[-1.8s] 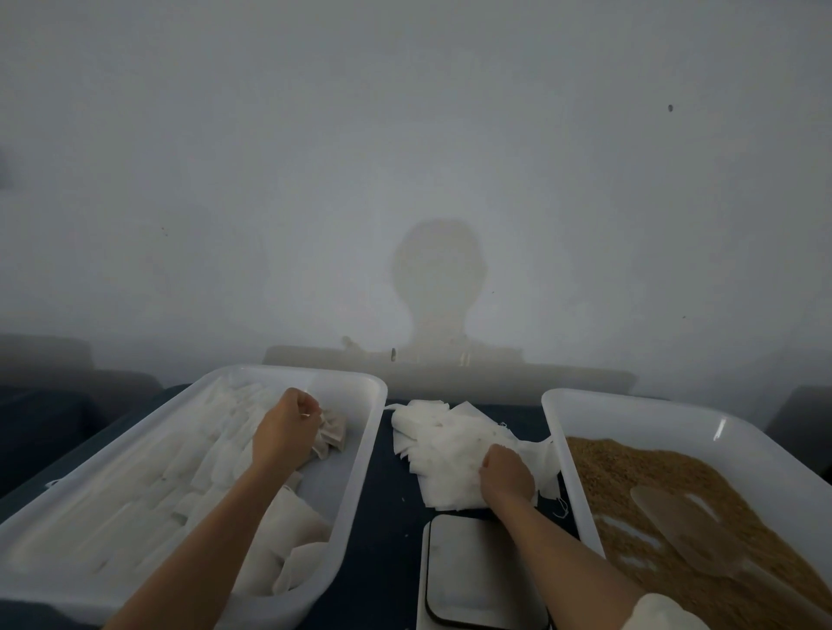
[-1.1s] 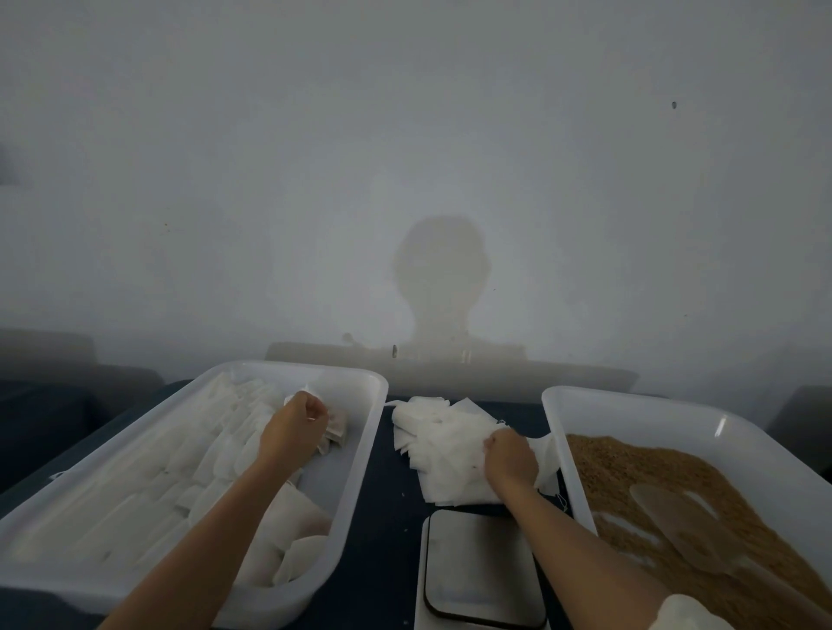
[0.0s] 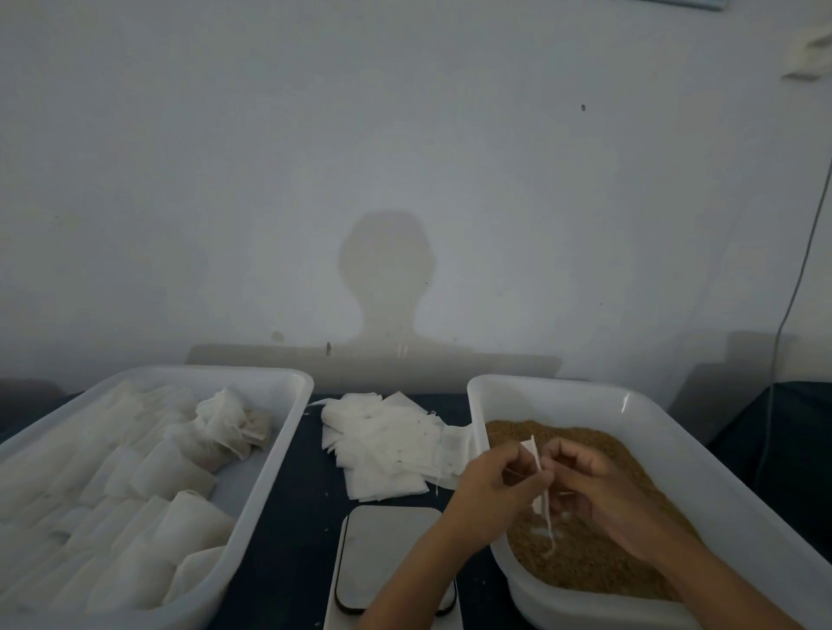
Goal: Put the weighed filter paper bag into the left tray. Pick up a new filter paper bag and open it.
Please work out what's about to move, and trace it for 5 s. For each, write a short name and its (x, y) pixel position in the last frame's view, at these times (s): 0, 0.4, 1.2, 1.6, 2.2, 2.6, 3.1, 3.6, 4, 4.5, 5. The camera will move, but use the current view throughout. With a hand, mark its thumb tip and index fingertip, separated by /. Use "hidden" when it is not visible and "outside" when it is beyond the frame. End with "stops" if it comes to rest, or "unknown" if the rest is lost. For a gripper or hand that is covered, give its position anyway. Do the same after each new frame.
clear plastic scoop: hidden hidden (608, 507) (619, 503) (542, 457) (577, 454) (657, 495) (663, 495) (656, 487) (656, 481) (660, 480)
white filter paper bag: (537, 478) (544, 484) (555, 510) (557, 512) (560, 530) (552, 523) (546, 533) stops
left hand: (550, 475)/(539, 484) (552, 469)/(554, 486) (548, 499)/(541, 509) (544, 512)/(541, 498) (535, 512)/(547, 507) (535, 494)/(542, 488) (544, 488)/(548, 482) (552, 486)/(561, 469) (554, 478)/(555, 474) (553, 480)/(552, 479) (552, 482)/(553, 481)
right hand: (540, 462)/(537, 476) (548, 455)/(524, 468) (611, 497)/(617, 499) (651, 510)/(662, 508) (562, 453)/(571, 458) (615, 466)/(614, 464) (736, 517)/(722, 507) (736, 502)/(722, 493) (723, 480)/(710, 474) (716, 469)/(704, 464) (725, 474)/(710, 467)

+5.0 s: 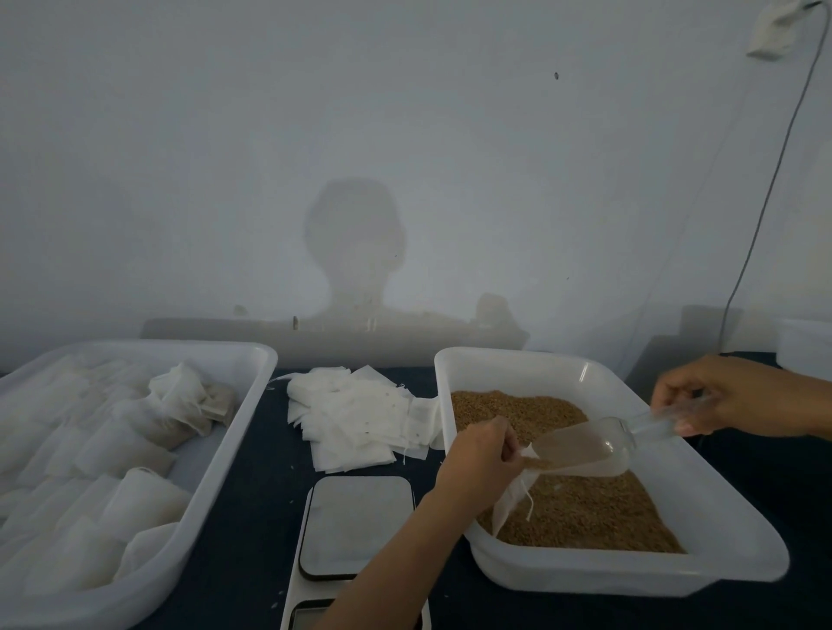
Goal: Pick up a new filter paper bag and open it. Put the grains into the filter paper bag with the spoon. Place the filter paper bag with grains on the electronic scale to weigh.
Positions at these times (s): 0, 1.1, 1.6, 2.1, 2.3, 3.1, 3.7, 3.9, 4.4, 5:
clear plastic scoop: (614, 442) (565, 467) (557, 469) stops
white filter paper bag: (512, 494) (512, 465) (506, 461) (400, 435) (367, 467) (364, 499) (364, 499) (364, 499) (365, 500) (285, 435)
left hand: (514, 448)/(515, 447) (489, 421)/(495, 425) (484, 415)/(486, 415) (389, 427)/(380, 443) (362, 450)/(335, 472) (316, 472)/(300, 454) (296, 471)/(289, 464) (297, 471)/(289, 465) (369, 474)/(347, 455) (286, 386)/(264, 392)
right hand: (672, 434)/(659, 428) (575, 475)/(579, 446) (516, 443)/(510, 447) (422, 408)/(412, 423) (371, 444)/(374, 459) (409, 483)/(400, 452) (416, 487)/(406, 460) (416, 488)/(406, 462) (401, 478)/(375, 469) (367, 476)/(353, 442)

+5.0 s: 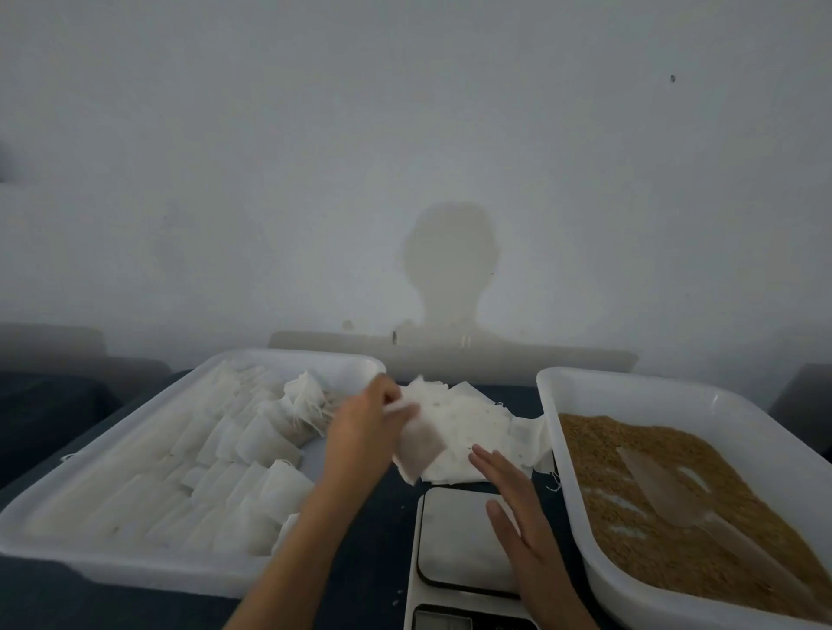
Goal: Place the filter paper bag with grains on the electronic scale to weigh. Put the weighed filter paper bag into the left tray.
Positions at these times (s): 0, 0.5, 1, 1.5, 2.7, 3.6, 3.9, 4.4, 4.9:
white filter paper bag: (416, 442) (281, 433) (280, 446) (287, 448) stops
white filter paper bag: hidden hidden hidden hidden hidden (474, 393) (515, 453) (516, 458) (584, 447)
left hand: (404, 397)/(387, 401) (274, 409)/(262, 412) (275, 417)/(266, 408) (306, 393)/(301, 390) (319, 402)/(316, 402) (476, 393)/(463, 392) (519, 424)/(507, 433) (512, 421)/(527, 444) (570, 424)/(565, 427)
right hand: (482, 490)/(468, 455) (453, 426)/(434, 419) (470, 419)/(458, 413) (455, 439)/(460, 416) (462, 441)/(462, 435) (478, 357)/(485, 375) (499, 393)/(499, 416) (505, 420)/(510, 428) (590, 423)/(594, 424)

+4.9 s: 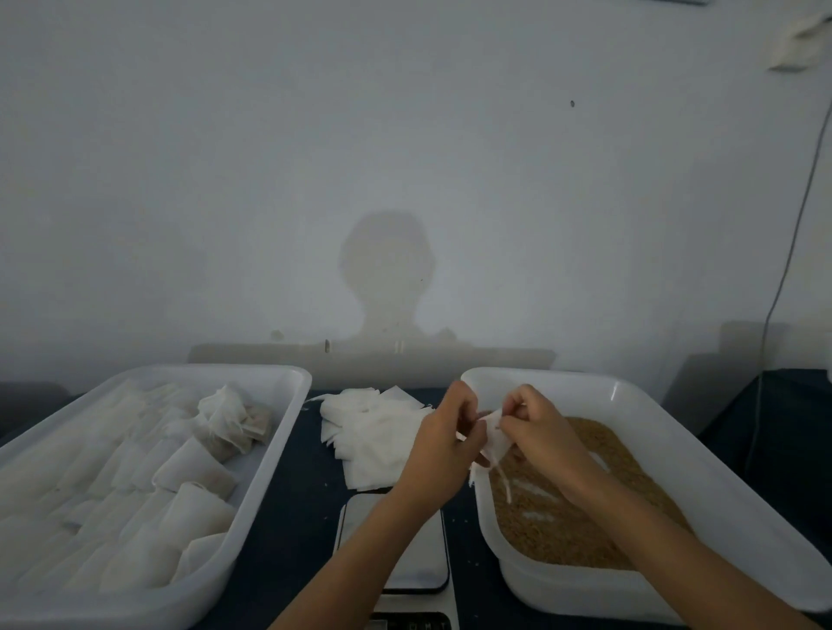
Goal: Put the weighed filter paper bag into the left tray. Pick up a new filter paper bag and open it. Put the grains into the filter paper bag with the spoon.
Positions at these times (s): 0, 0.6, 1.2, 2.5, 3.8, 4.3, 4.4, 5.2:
clear plastic scoop: hidden (592, 489) (622, 459) (635, 467) (642, 459) (643, 462) (645, 464) (607, 494)
white filter paper bag: (491, 442) (551, 508) (548, 513) (539, 510) (540, 522) (544, 519) (544, 520) (541, 503)
left hand: (479, 421)/(473, 424) (550, 489)/(539, 491) (524, 487)/(531, 481) (536, 463)/(536, 453) (550, 471)/(562, 458) (544, 472)/(559, 461) (542, 472)/(559, 461) (518, 460)/(532, 452)
right hand: (499, 418)/(501, 419) (620, 519)/(623, 496) (650, 450)/(660, 440) (707, 489)/(712, 485) (702, 447)/(713, 442) (702, 449)/(709, 443) (703, 453)/(710, 446) (661, 506)/(655, 487)

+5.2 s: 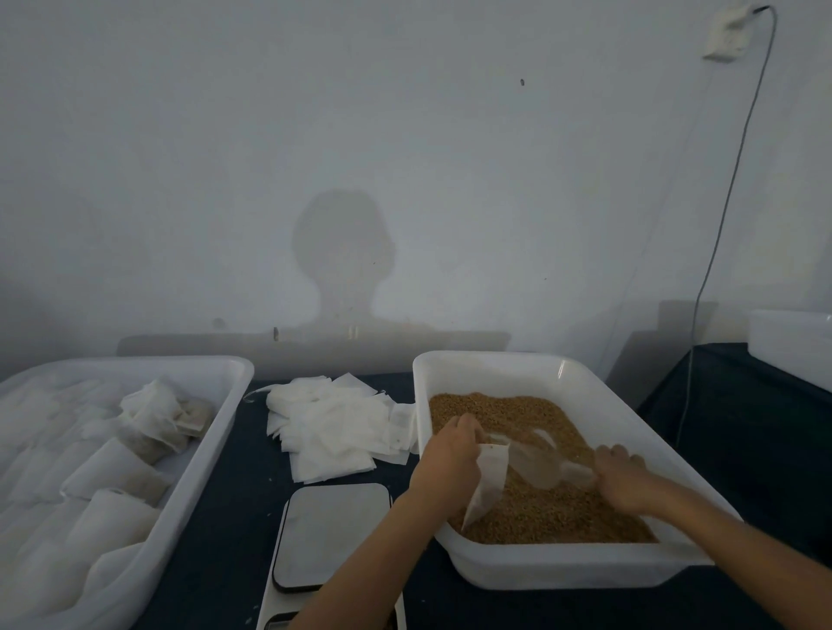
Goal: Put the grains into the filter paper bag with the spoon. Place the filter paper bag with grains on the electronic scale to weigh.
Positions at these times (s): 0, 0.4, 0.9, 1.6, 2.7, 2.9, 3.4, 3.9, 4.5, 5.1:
white filter paper bag: (487, 482) (489, 482) (488, 485) (416, 406) (340, 511) (337, 512) (340, 512) (340, 512) (332, 504) (459, 418)
left hand: (465, 441)/(480, 432) (477, 437)/(482, 441) (475, 439)/(480, 443) (428, 427)/(428, 418) (314, 497)/(316, 492) (311, 500)/(308, 473) (282, 496)/(276, 475) (306, 496)/(302, 481) (331, 469)/(323, 467) (451, 378)/(442, 381)
right hand: (600, 476)/(595, 459) (494, 445)/(497, 453) (485, 454)/(491, 461) (426, 365)/(428, 378) (351, 488)/(344, 489) (365, 489)/(350, 474) (390, 490)/(379, 462) (376, 486)/(370, 466) (345, 469)/(343, 450) (440, 457)/(443, 423)

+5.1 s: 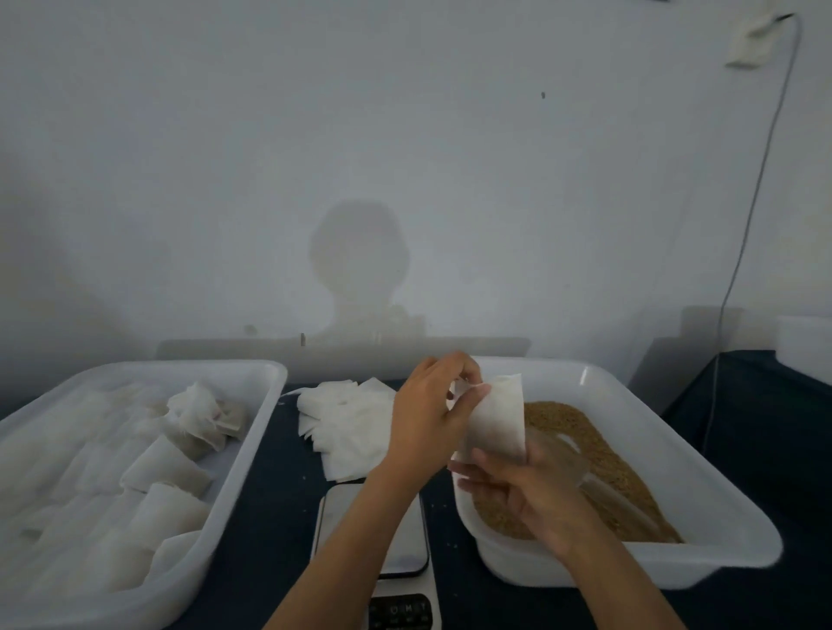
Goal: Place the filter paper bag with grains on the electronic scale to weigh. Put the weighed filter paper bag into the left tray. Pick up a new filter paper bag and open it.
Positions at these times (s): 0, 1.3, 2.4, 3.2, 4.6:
white filter paper bag: (494, 420) (575, 454) (537, 468) (380, 465) (378, 497)
left hand: (486, 382)/(478, 385) (546, 453)/(532, 464) (550, 423)/(539, 428) (361, 448)/(362, 479) (312, 481)/(309, 464)
right hand: (476, 457)/(476, 425) (590, 461)/(579, 446) (545, 451)/(539, 445) (381, 457)/(389, 459) (425, 482)/(419, 460)

